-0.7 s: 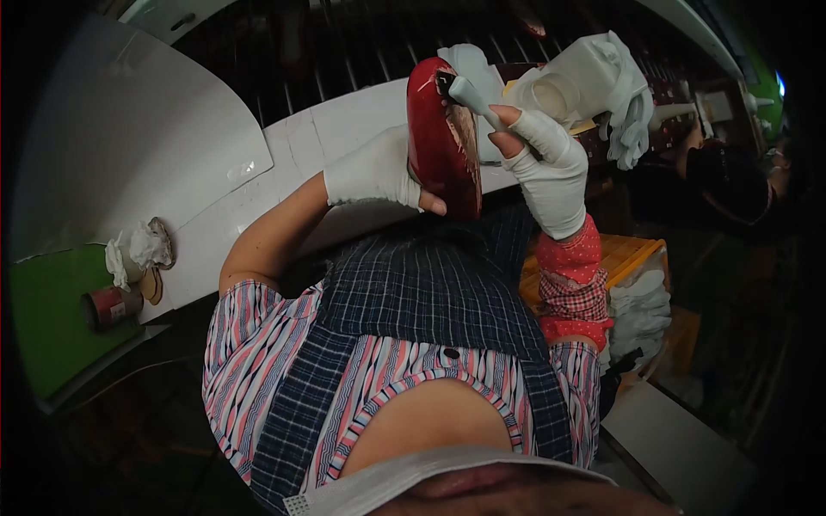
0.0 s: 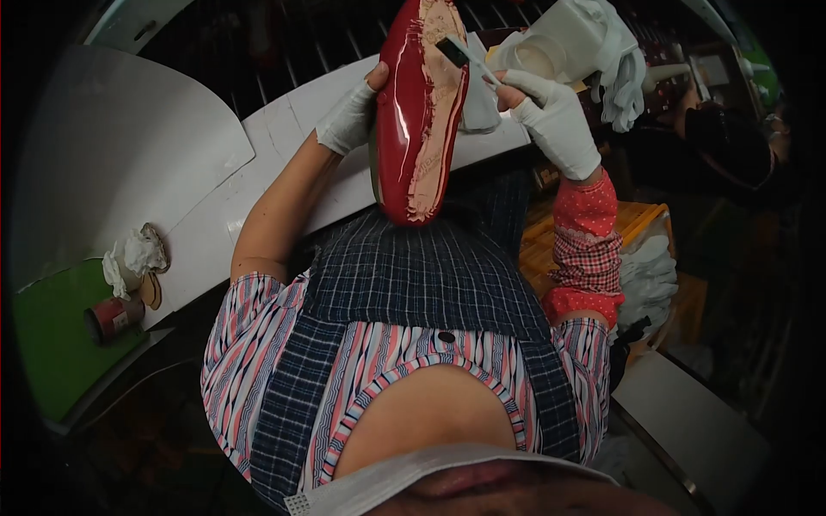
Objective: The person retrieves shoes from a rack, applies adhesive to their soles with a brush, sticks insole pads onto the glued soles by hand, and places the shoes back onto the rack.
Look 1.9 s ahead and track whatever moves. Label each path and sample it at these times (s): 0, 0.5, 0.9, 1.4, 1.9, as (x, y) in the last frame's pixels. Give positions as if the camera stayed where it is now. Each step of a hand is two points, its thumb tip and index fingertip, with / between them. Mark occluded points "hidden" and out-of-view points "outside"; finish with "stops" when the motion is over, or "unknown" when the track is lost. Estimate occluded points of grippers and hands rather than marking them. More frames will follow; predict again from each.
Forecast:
red patent shoe: (418, 106) (412, 114) (418, 115) (431, 127) (433, 134)
small adhesive brush: (475, 66) (465, 97) (473, 103) (482, 64) (505, 48)
left hand: (390, 71)/(422, 77) (376, 59)/(414, 69) (384, 56)/(415, 66) (416, 71)/(432, 78) (419, 80)/(435, 80)
right hand: (502, 94)/(493, 79) (493, 127)/(485, 109) (500, 133)/(487, 120) (505, 96)/(501, 78) (516, 71)/(512, 52)

